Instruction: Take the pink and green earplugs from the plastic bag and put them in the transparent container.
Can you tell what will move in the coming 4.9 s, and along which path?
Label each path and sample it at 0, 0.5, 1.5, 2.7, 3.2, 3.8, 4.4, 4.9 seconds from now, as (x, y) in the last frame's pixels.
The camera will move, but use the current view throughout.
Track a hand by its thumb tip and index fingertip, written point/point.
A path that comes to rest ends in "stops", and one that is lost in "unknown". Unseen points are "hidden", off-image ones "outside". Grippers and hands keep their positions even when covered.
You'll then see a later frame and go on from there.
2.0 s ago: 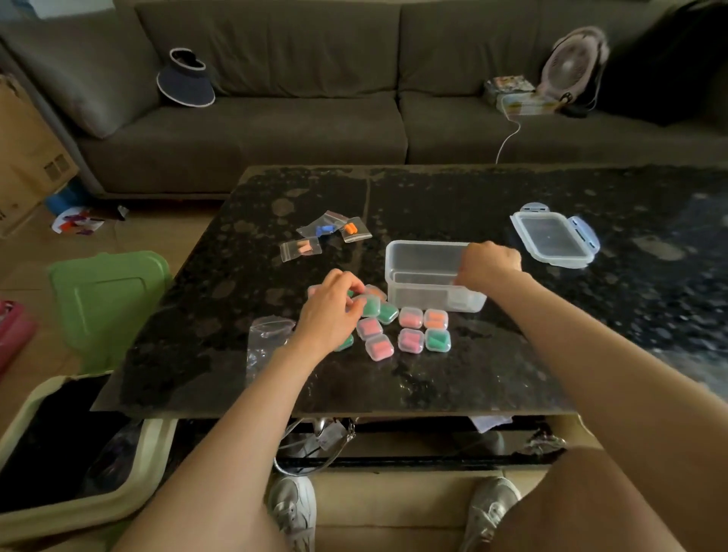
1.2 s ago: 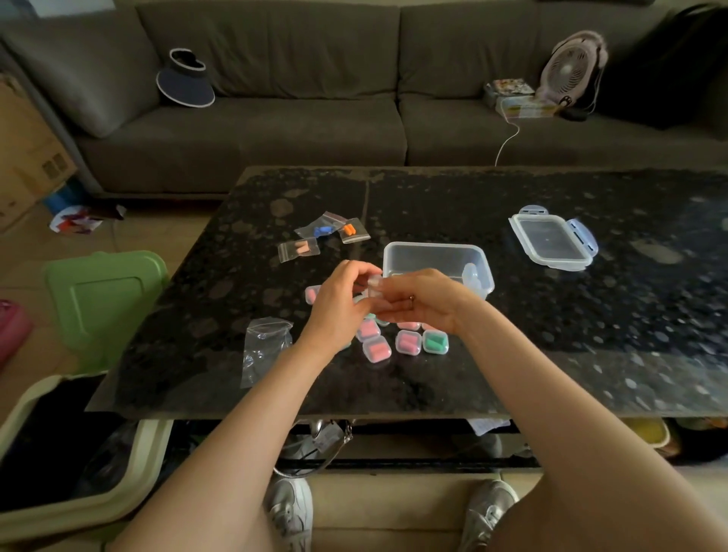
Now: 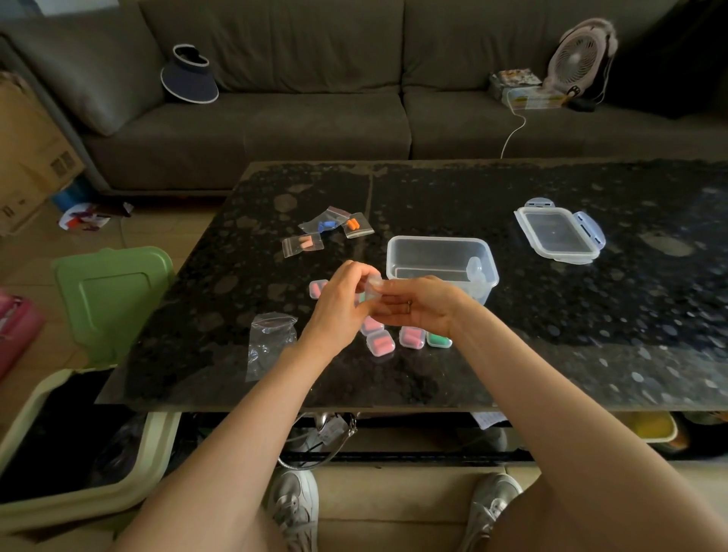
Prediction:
small clear earplug case: (371, 286) (360, 287) (366, 280) (365, 298) (361, 300) (357, 300) (365, 295) (370, 288)
pair of pink earplugs: hidden hidden hidden hidden hidden (311, 336) (317, 323) (315, 312)
left hand: (382, 293)/(378, 276) (366, 278)/(368, 281) (369, 286)/(363, 257) (370, 286)/(367, 285) (363, 293)/(368, 301) (350, 285)/(351, 293) (324, 337)/(316, 319) (316, 307)/(304, 302)
right hand: (369, 286)/(368, 293) (356, 297)/(356, 273) (362, 273)/(364, 267) (351, 308)/(361, 288) (353, 311)/(357, 289) (369, 289)/(357, 280) (367, 312)/(366, 286) (372, 303)/(372, 282)

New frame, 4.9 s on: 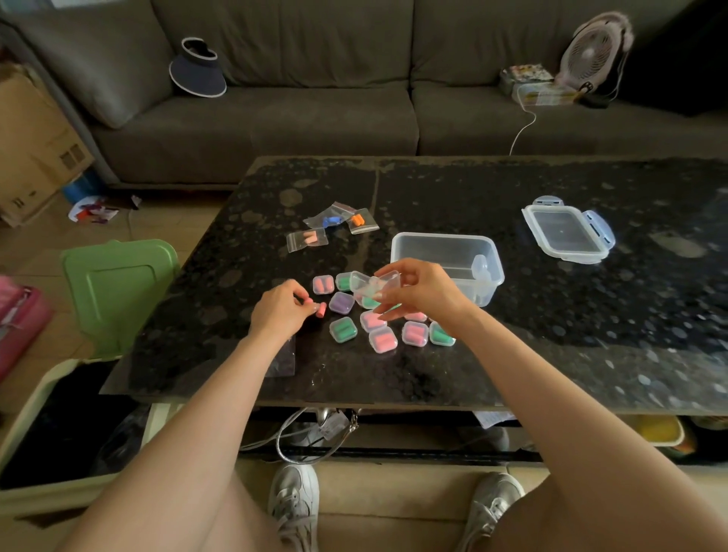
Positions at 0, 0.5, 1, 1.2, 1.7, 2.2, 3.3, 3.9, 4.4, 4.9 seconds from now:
small clear earplug case: (373, 285) (371, 293) (370, 295) (366, 297) (363, 294) (369, 290) (332, 310) (325, 314) (320, 318) (320, 318)
pair of pink earplugs: (317, 307) (332, 279) (351, 303) (351, 299) (355, 296) hidden (332, 310) (325, 314) (320, 318) (320, 318)
empty clear zip bag: (281, 357) (281, 357) (281, 357) (281, 357) (281, 357) (281, 357) (266, 349) (103, 297) hidden hidden
left hand: (319, 302)/(307, 298) (341, 275)/(329, 278) (359, 298)/(352, 288) (360, 293)/(353, 279) (348, 274)/(340, 265) (376, 278)/(369, 282) (278, 324)/(252, 311) (80, 304)/(49, 286) (82, 410)/(53, 429) (220, 253)/(238, 253)
right hand: (375, 300)/(375, 279) (378, 306)/(378, 281) (366, 308)/(371, 282) (367, 310)/(370, 283) (365, 305)/(367, 278) (359, 303)/(355, 266) (327, 314)/(330, 286) (274, 304)/(274, 294) (239, 325)/(235, 316) (295, 266)/(289, 263)

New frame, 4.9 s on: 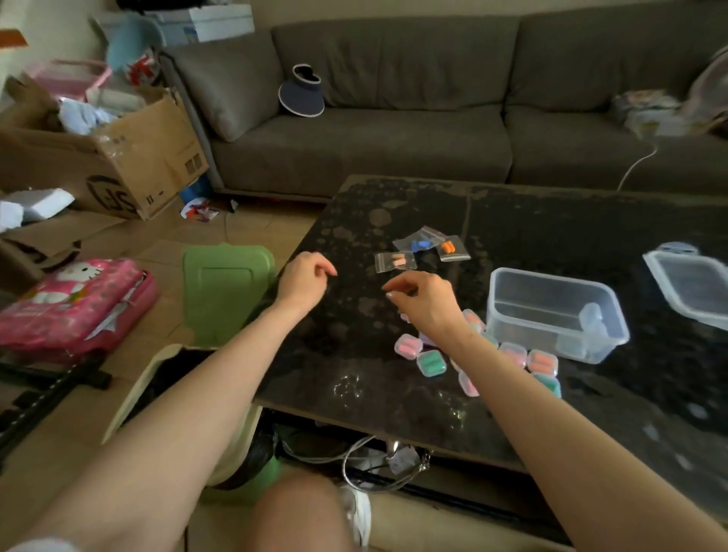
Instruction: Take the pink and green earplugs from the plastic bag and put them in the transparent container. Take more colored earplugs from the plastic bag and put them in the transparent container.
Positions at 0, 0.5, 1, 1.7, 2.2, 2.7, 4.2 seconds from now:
small zip bag for peach earplugs: (395, 262) (392, 255) (442, 302) (464, 326) (457, 314) (444, 316) (451, 331)
pair of peach earplugs: (399, 261) (394, 254) (446, 304) (471, 321) (459, 307) hidden hidden
left hand: (318, 268)/(333, 270) (386, 270)/(383, 252) (432, 295)/(423, 271) (448, 338)/(459, 333) (456, 320)/(452, 325) (455, 326)/(453, 328) (467, 345)/(450, 305)
right hand: (391, 291)/(385, 287) (421, 283)/(413, 278) (458, 295)/(461, 289) (481, 314)/(495, 299) (461, 324)/(461, 322) (459, 329)/(453, 324) (465, 329)/(461, 339)

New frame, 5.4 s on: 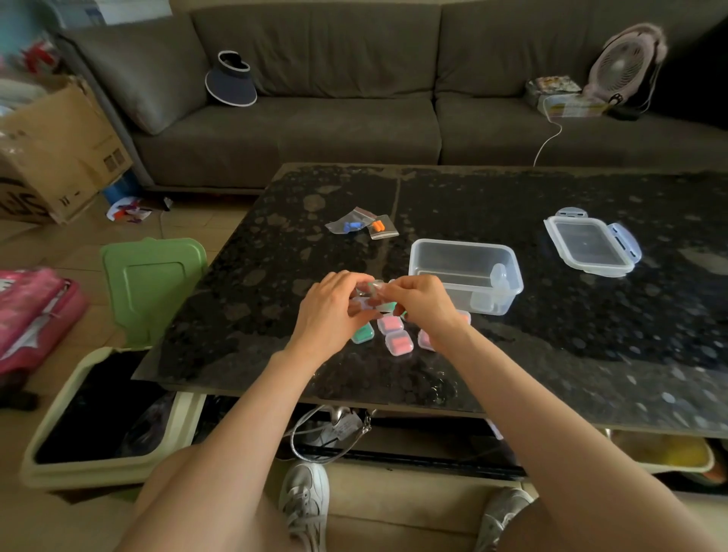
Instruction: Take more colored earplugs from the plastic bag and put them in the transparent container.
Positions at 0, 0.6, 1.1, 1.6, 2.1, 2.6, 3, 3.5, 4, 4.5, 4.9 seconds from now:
small zip bag for peach earplugs: (369, 296) (323, 304) (297, 304) (303, 308) (293, 302) (290, 305) (286, 308) (281, 311) stops
pair of peach earplugs: hidden (321, 307) (312, 311) (317, 322) (309, 326) (309, 326) (316, 324) hidden hidden hidden hidden
left hand: (379, 308)/(368, 275) (327, 318)/(319, 284) (303, 308)/(293, 282) (315, 320)/(298, 287) (295, 297)/(267, 275) (286, 317)/(276, 299) (316, 326)/(313, 319) (340, 323)/(333, 317) (415, 290)/(415, 278) (419, 287)/(417, 283) (397, 281)/(411, 291)
right hand: (379, 282)/(380, 294) (347, 294)/(346, 310) (319, 304)/(314, 308) (329, 317)/(322, 312) (336, 312)/(330, 304) (339, 310)/(330, 306) (344, 304)/(339, 304) (364, 299)/(359, 297) (484, 260)/(472, 258) (471, 292)/(475, 279) (438, 257)/(442, 250)

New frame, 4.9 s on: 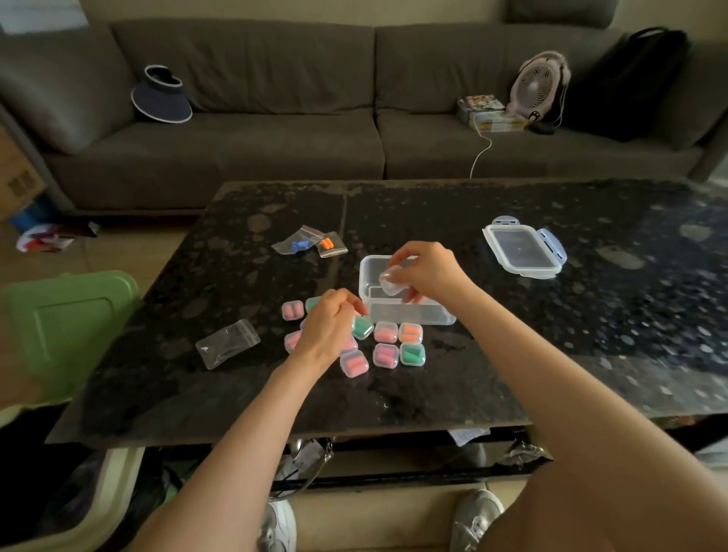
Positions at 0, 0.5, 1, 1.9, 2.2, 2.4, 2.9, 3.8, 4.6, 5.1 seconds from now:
small clear earplug case: (394, 281) (355, 321) (344, 316) (343, 315) (341, 319) (342, 317) (328, 325) (346, 311) (343, 310) (331, 312)
left hand: (347, 301)/(361, 310) (366, 332)/(351, 307) (357, 325)/(343, 308) (339, 331)/(340, 306) (340, 333)/(336, 307) (340, 323)/(335, 304) (311, 308)/(325, 284) (330, 312)/(331, 308) (324, 306)/(324, 298) (318, 302)/(326, 311)
right hand: (385, 274)/(389, 267) (355, 324)/(359, 314) (345, 309)/(339, 315) (345, 315)/(338, 310) (344, 320)/(346, 312) (344, 328)/(348, 316) (331, 339)/(337, 331) (326, 323)/(343, 296) (324, 323)/(340, 295) (319, 320)/(332, 291)

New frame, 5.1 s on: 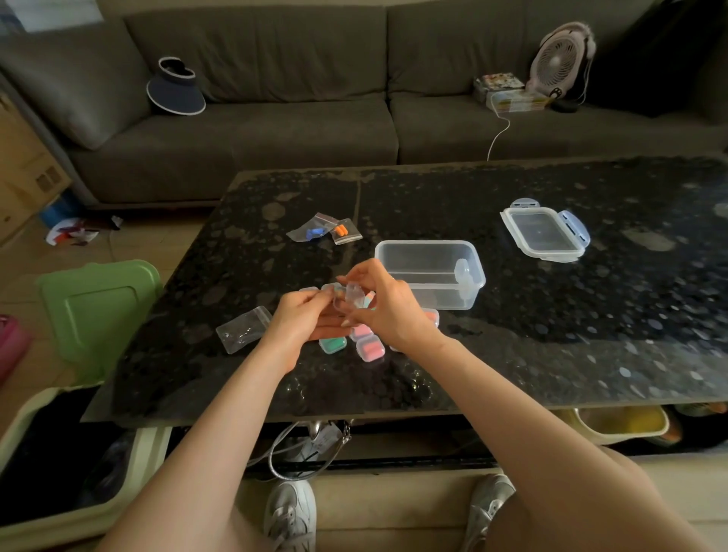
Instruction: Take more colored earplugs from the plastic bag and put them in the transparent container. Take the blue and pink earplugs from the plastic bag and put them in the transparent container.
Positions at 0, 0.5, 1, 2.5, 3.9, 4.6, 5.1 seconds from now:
small clear earplug case: (347, 297) (345, 303) (341, 310) (336, 316) (336, 316) (336, 316) hidden
zip bag with blue earplugs: (313, 230) (313, 230) (313, 230) (313, 230) (316, 225) (331, 300) (335, 322)
left hand: (333, 287)/(342, 296) (347, 281)/(343, 294) (336, 301)/(332, 304) (44, 423)/(37, 444) (304, 236)/(305, 224) (301, 305)/(305, 297) (338, 326)/(339, 324)
right hand: (334, 304)/(347, 276) (337, 309)/(336, 287) (334, 309)/(334, 287) (206, 354)/(210, 347) (341, 253)/(338, 237) (353, 308)/(351, 323) (334, 343)/(346, 346)

